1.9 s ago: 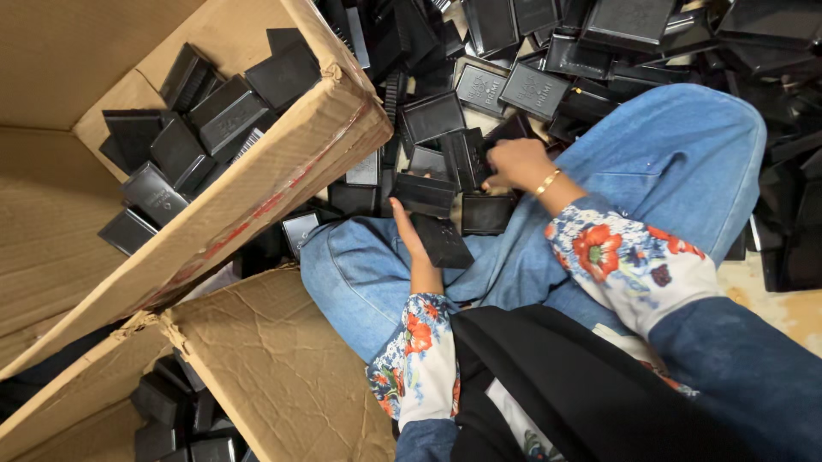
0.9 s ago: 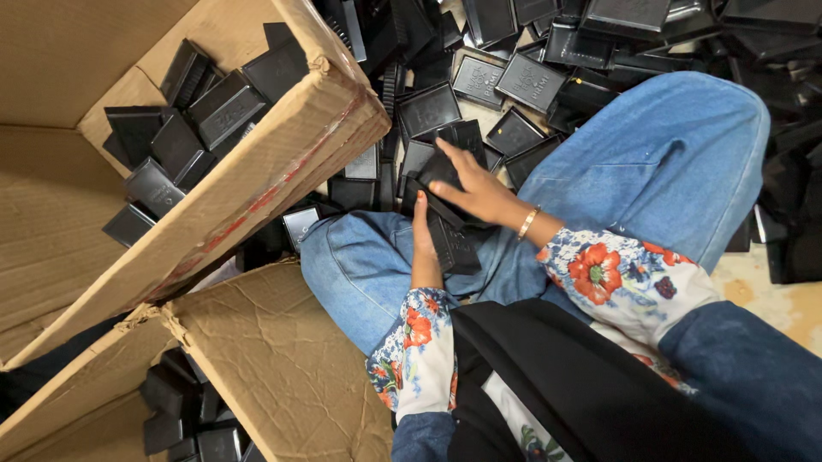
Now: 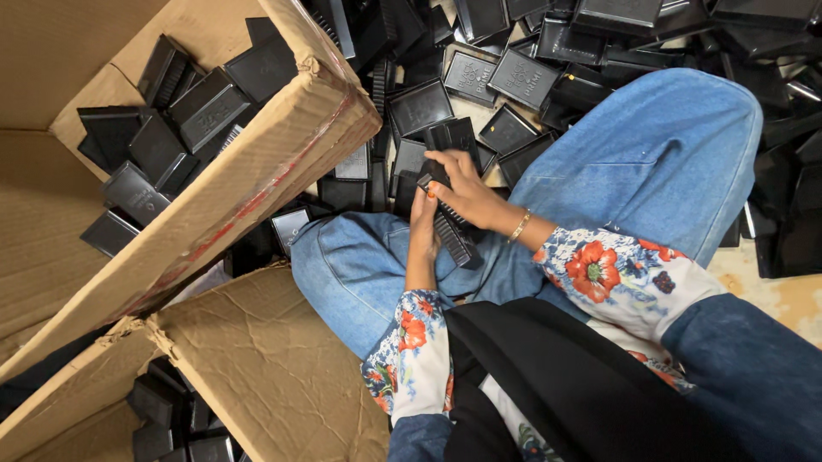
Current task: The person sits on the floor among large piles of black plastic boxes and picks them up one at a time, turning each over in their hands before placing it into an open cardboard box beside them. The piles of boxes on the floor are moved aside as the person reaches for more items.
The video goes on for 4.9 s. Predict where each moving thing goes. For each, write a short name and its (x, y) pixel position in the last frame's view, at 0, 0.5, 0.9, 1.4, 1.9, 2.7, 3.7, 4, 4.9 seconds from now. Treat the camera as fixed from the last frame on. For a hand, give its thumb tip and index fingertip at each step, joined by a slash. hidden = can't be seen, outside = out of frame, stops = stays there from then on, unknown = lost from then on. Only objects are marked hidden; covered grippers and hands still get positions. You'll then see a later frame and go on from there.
black plastic box with ribbed edge: (457, 240) (456, 257) (463, 250) (453, 266) hidden hidden hidden hidden hidden
black plastic box: (443, 190) (478, 218) (458, 190) (443, 199) hidden hidden hidden hidden hidden
black plastic box with ribbed edge: (452, 139) (452, 139) (452, 139) (452, 139) (452, 139) (445, 166) (443, 197) (465, 207) (471, 191)
left hand: (431, 191)/(435, 171) (463, 204)/(473, 200) (468, 218)/(438, 172) (457, 223)/(405, 188) (141, 446)/(122, 378) (425, 170)/(417, 150) (431, 189)/(444, 173) (460, 195)/(471, 182) (491, 204)/(467, 164)
right hand: (431, 185)/(426, 148) (437, 183)/(461, 193) (448, 142)/(441, 158) (452, 144)/(446, 150) (446, 131)/(472, 99) (461, 173)/(438, 125) (432, 183)/(428, 157) (449, 164)/(450, 182) (461, 135)/(461, 151)

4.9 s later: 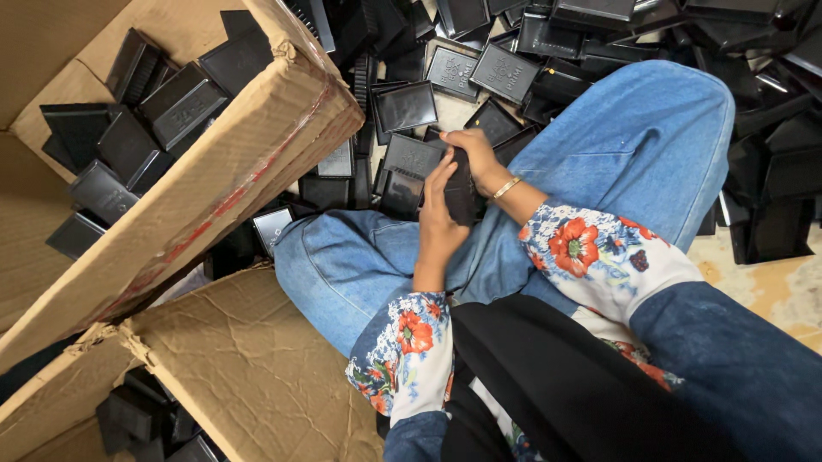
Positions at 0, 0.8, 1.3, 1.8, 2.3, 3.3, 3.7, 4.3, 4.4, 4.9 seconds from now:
black plastic box with ribbed edge: (464, 13) (464, 13) (464, 13) (442, 66) (426, 189) (423, 167) (425, 189) (468, 210) (469, 214) (461, 200)
left hand: (477, 199)/(452, 159) (269, 349)/(252, 282) (468, 186)/(458, 167) (445, 179)/(425, 156) (426, 182)/(420, 168) (383, 185)/(413, 162) (402, 183)/(419, 167) (446, 197)/(448, 179) (455, 196)/(465, 183) (477, 223)/(453, 186)
right hand: (445, 131)/(445, 147) (454, 115)/(450, 116) outside (471, 78)/(472, 54) (437, 179)/(432, 163) (419, 194)/(432, 150) (417, 194)/(418, 153) (432, 172)/(443, 176) (428, 181)/(446, 181) (431, 143)/(445, 170)

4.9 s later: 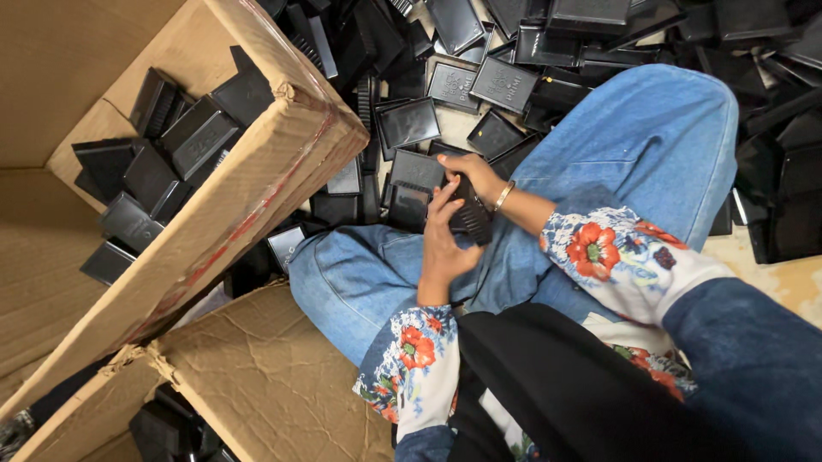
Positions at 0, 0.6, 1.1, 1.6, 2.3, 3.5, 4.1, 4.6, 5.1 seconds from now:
black plastic box with ribbed edge: (469, 209) (441, 250) (467, 252) (445, 236) (410, 232) (454, 253) (460, 253) (413, 291) hidden
embossed black plastic box: (503, 83) (503, 83) hidden hidden (448, 179) (464, 212) (452, 200) (361, 246) hidden
left hand: (486, 231)/(460, 197) (407, 220)/(423, 228) (456, 203)/(472, 206) (413, 196)/(414, 175) (375, 202)/(384, 171) (451, 203)/(462, 195) (468, 221)/(438, 174) (384, 260)/(341, 240) outside/(141, 446)
right hand: (438, 154)/(453, 179) (441, 211)/(443, 207) (464, 62)/(457, 4) (461, 66)/(465, 16) (468, 199)/(444, 143) (428, 179)/(438, 187) (440, 133)/(428, 165) (444, 132)/(427, 157) (427, 168)/(420, 173)

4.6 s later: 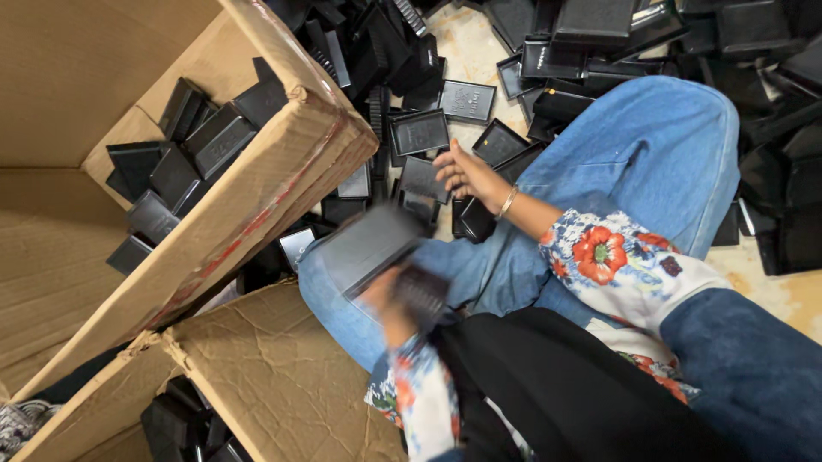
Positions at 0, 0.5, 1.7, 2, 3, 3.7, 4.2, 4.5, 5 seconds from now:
black plastic box with ribbed edge: hidden hidden (472, 105) (416, 209) (455, 198) (463, 204) (453, 204) (458, 206) (446, 209)
left hand: (391, 264)/(350, 244) (175, 458)/(152, 433) (403, 205)/(423, 184) (386, 204)/(410, 182) (452, 202)/(433, 171) (457, 206)/(443, 178) (437, 205)/(421, 179) (441, 206)/(437, 185) (437, 206)/(427, 182)
right hand: (453, 142)/(436, 166) (435, 176)/(428, 181) (460, 104)/(458, 94) (431, 209)/(428, 197) (439, 189)/(427, 160) (448, 186)/(435, 170) (435, 191)/(424, 164) (436, 196)/(423, 173) (435, 190)/(422, 165)

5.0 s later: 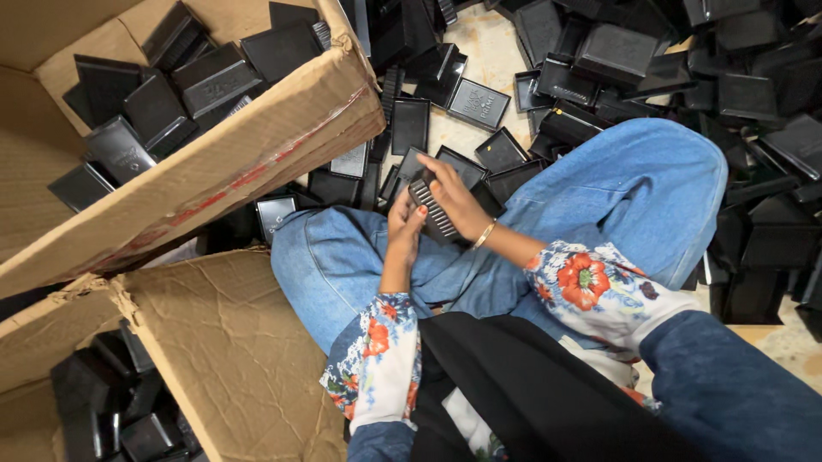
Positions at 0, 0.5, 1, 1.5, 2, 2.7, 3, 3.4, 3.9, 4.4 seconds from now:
black plastic box with ribbed edge: (435, 209) (455, 207) (454, 206) (425, 190) (421, 193) (421, 209) (422, 211) (428, 213) (418, 215) (447, 205)
left hand: (427, 205)/(420, 179) (462, 235)/(440, 197) (463, 228)/(447, 207) (405, 227)/(404, 185) (410, 213)/(397, 181) (401, 202)/(420, 192) (407, 204)/(427, 197) (412, 204)/(431, 197) (405, 207)/(420, 192) (448, 235)/(434, 194)
right hand: (431, 188)/(421, 160) (441, 156)/(431, 175) (452, 150)/(457, 163) (420, 223)/(418, 153) (417, 225)/(420, 155) (418, 205)/(415, 175) (419, 211)/(421, 179) (423, 213)/(425, 179) (414, 214)/(416, 175) (443, 162)/(424, 175)

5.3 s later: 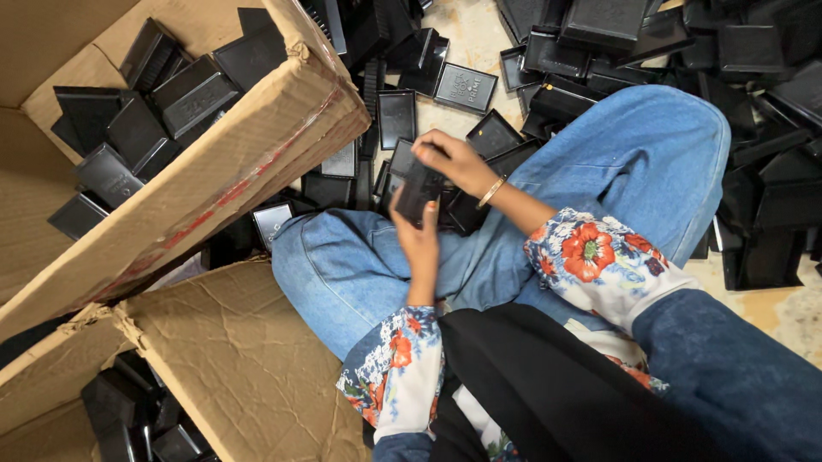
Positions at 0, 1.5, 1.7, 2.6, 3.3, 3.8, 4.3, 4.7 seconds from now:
flat black plastic lid: (403, 159) (416, 161) (408, 163) (501, 79) hidden hidden hidden hidden
black plastic box half: hidden (405, 196) (405, 196) (404, 188) (403, 190) (403, 186) (403, 180) (396, 179)
embossed black plastic box: hidden hidden hidden hidden hidden (513, 16) (474, 87) (430, 197)
left hand: (431, 203)/(404, 188) (409, 185)/(409, 170) (374, 195)/(372, 181) (404, 187)/(392, 174) (415, 198)/(408, 187) (421, 192)/(414, 181) (418, 177)/(409, 166) (452, 196)/(447, 173)
right hand: (424, 152)/(419, 152) (440, 193)/(423, 150) (431, 192)/(411, 143) (498, 86)/(488, 53) outside (503, 80)/(487, 15) (483, 131)/(471, 62) (445, 231)/(420, 174)

